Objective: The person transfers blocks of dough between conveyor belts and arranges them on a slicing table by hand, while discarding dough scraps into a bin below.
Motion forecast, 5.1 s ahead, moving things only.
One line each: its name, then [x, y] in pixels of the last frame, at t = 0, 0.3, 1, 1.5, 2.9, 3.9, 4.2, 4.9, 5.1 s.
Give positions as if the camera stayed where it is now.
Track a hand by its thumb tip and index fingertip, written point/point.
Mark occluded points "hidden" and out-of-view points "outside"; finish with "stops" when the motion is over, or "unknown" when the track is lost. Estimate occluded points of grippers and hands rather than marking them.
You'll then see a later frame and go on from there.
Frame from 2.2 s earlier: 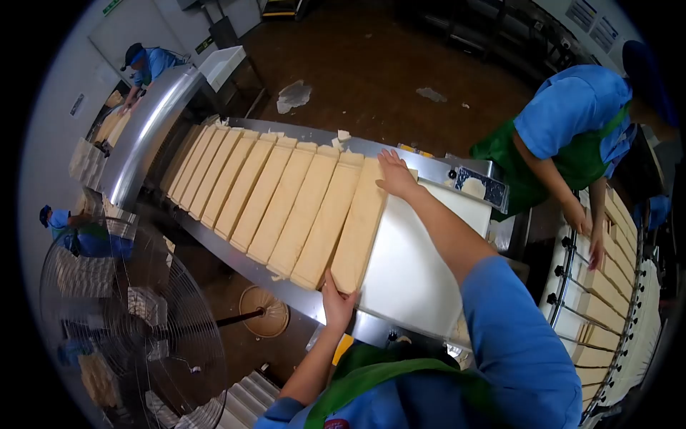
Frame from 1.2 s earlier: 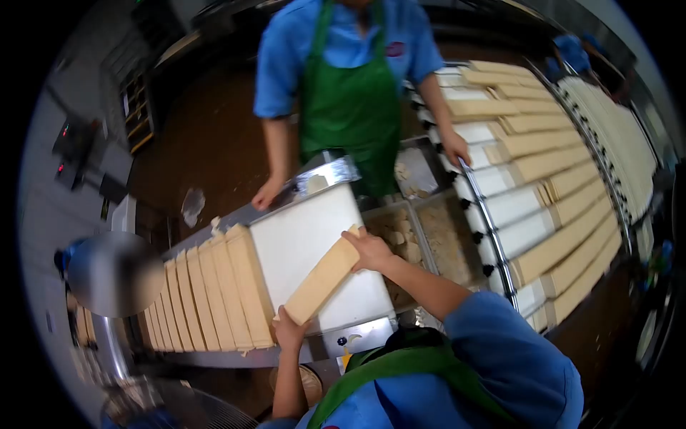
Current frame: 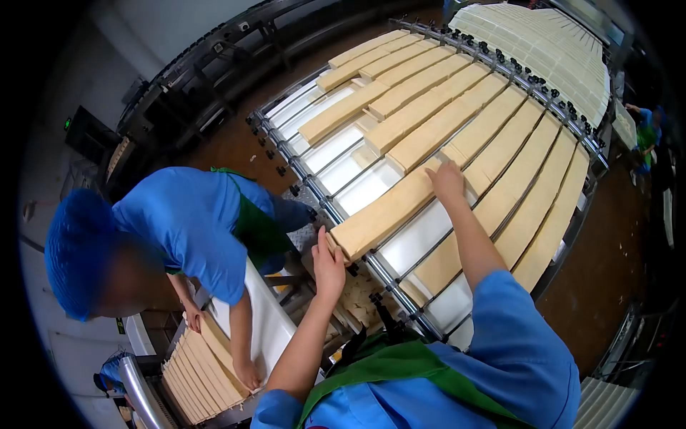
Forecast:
long dough block: [388, 209] [399, 202] [412, 192] stops
long dough block: [212, 363] [212, 363] [212, 363] [228, 352] [266, 331] [419, 234] [438, 217] [437, 223] [437, 223]
long dough block: hidden hidden [210, 367] [210, 367] [210, 367] [210, 367] [210, 367] [210, 367] [222, 357]
left hand: [335, 249]/[321, 227] [352, 243]/[339, 218] [296, 324]/[282, 315] [250, 390]/[237, 397] [262, 368]/[238, 354] [369, 275]/[352, 256] [389, 266]/[382, 233] [266, 386]/[264, 384] [243, 394]/[233, 401]
right hand: [422, 173]/[443, 172] [433, 168]/[455, 152] [357, 239]/[354, 215] [252, 328]/[236, 314] [288, 326]/[273, 293] [456, 184]/[471, 179] [466, 169]/[485, 154] [355, 279]/[342, 259] [356, 277]/[342, 258]

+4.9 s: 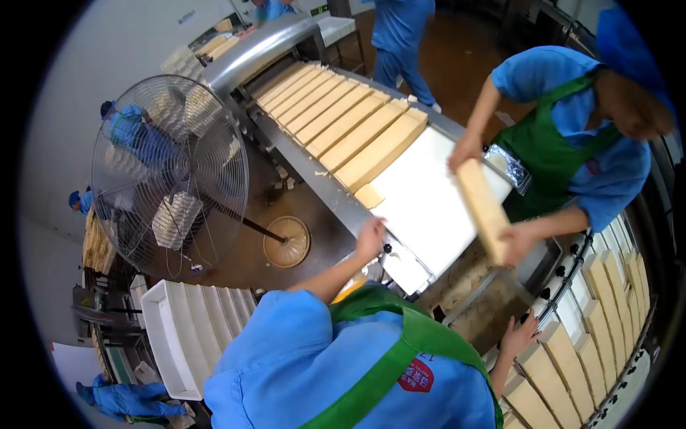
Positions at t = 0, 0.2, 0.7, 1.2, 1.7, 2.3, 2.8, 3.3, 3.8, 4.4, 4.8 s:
long dough block: [383, 150] [382, 147] [386, 136] [389, 143] [429, 199] [539, 272] [574, 305] [580, 318] [583, 336] stops
flat square dough scrap: [370, 196] [370, 196] [370, 196] [370, 196] [370, 196] [370, 196] [370, 196] [370, 196] [370, 196] [415, 238] [416, 243]
left hand: [383, 224]/[383, 220] [355, 188]/[338, 172] [368, 181]/[351, 160] [370, 183]/[356, 158] [385, 204]/[387, 170] [496, 257]/[515, 220] [571, 268]/[586, 268] [559, 285]/[576, 271] [494, 301]/[510, 280] [435, 268]/[441, 260] [434, 254]/[436, 237]
right hand: [514, 321]/[534, 310] [514, 320]/[533, 309] [434, 195]/[444, 174] [414, 128]/[422, 114] [447, 221]/[484, 210] [543, 307]/[575, 296] [581, 311]/[587, 327] [566, 291]/[583, 297] [545, 332]/[565, 339] [516, 314]/[538, 308] [518, 314]/[541, 307]

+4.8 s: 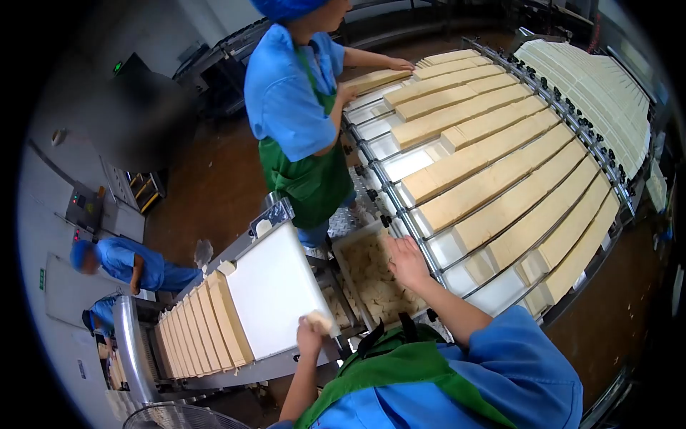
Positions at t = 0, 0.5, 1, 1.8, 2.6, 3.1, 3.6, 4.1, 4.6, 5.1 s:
long dough block: [230, 316] [230, 316] [227, 313] [247, 307] [348, 316] [462, 324] [500, 302] [519, 282] stops
short dough piece: hidden hidden hidden hidden hidden hidden hidden [464, 313] [468, 231] hidden
left hand: [317, 322]/[303, 315] [278, 348]/[267, 343] [253, 350]/[234, 352] [262, 351]/[242, 338] [319, 349]/[298, 322] [412, 362]/[407, 336] [461, 341]/[458, 312] [441, 341]/[440, 308] [358, 357]/[335, 337] [270, 364]/[256, 362]
right hand: [392, 262]/[392, 236] [389, 262]/[387, 239] [255, 297]/[244, 281] [250, 273]/[246, 257] [393, 319]/[397, 276] [503, 278]/[520, 273] [503, 291]/[525, 270] [459, 327]/[474, 300] [460, 243]/[477, 220] [387, 257]/[387, 230]

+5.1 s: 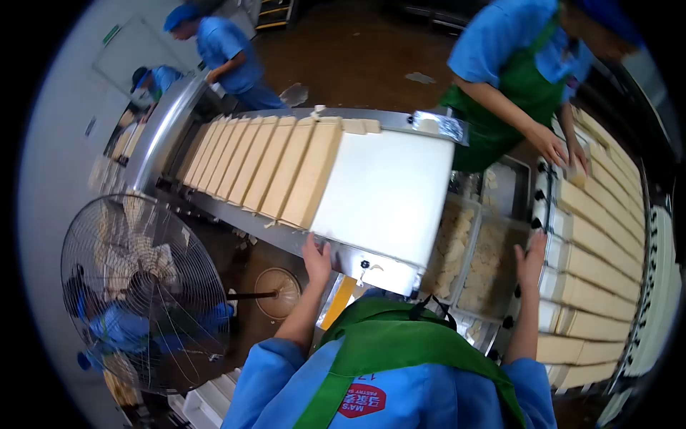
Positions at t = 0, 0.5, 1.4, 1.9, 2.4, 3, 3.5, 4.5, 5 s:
long dough block: [314, 172] [324, 172] [388, 202] [434, 252] [501, 374] [530, 379] [555, 385] [559, 377] [559, 377]
left hand: [328, 246]/[314, 233] [311, 215]/[290, 203] [334, 228]/[323, 195] [392, 263]/[388, 226] [469, 376]/[492, 348] [499, 384]/[524, 362] [506, 382]/[531, 362] [391, 281]/[383, 277] [410, 291]/[392, 272]
right hand: [518, 249]/[537, 231] [358, 165]/[357, 143] [420, 193]/[443, 178] [472, 280]/[505, 249] [534, 379]/[551, 373] [562, 377]/[570, 380] [510, 384]/[537, 373] [511, 289]/[532, 277] [518, 286]/[530, 284]

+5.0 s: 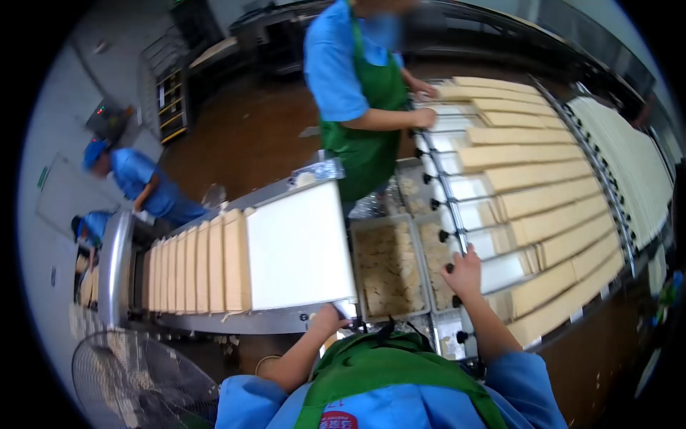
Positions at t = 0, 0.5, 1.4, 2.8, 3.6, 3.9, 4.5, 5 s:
long dough block: [218, 265] [218, 265] [218, 265] [223, 254] [290, 259] [294, 257] [448, 281] [485, 274]
left hand: [352, 323]/[331, 314] [354, 325]/[333, 320] [328, 362]/[330, 374] [241, 292]/[222, 291] [257, 302]/[246, 275] [270, 297]/[253, 274] [394, 299]/[379, 265] [448, 292]/[447, 268]
right hand: [445, 268]/[456, 259] [445, 265]/[456, 257] [442, 266]/[453, 257] [232, 241]/[223, 226] [334, 216]/[338, 206] [320, 258]/[318, 225] [491, 276]/[510, 250] [529, 252]/[541, 253]

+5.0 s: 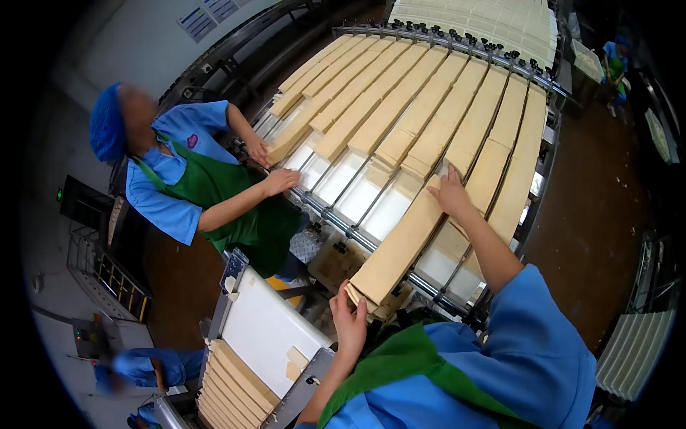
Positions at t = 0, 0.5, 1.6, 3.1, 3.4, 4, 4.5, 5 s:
long dough block: [400, 245] [415, 227] [433, 189] stops
long dough block: [244, 373] [244, 373] [244, 373] [269, 350] [272, 346] [302, 322] [320, 247] [346, 212]
left hand: [362, 299]/[345, 282] [383, 279]/[363, 254] [336, 313]/[307, 302] [277, 384]/[269, 394] [280, 383]/[263, 389] [283, 365]/[257, 357] [288, 291]/[250, 275] [296, 249]/[286, 230]
right hand: [428, 186]/[443, 174] [415, 208]/[433, 181] [386, 215]/[396, 195] [225, 339]/[212, 329] [230, 335]/[220, 324] [298, 312]/[277, 284] [335, 210]/[338, 182] [361, 177]/[382, 159]

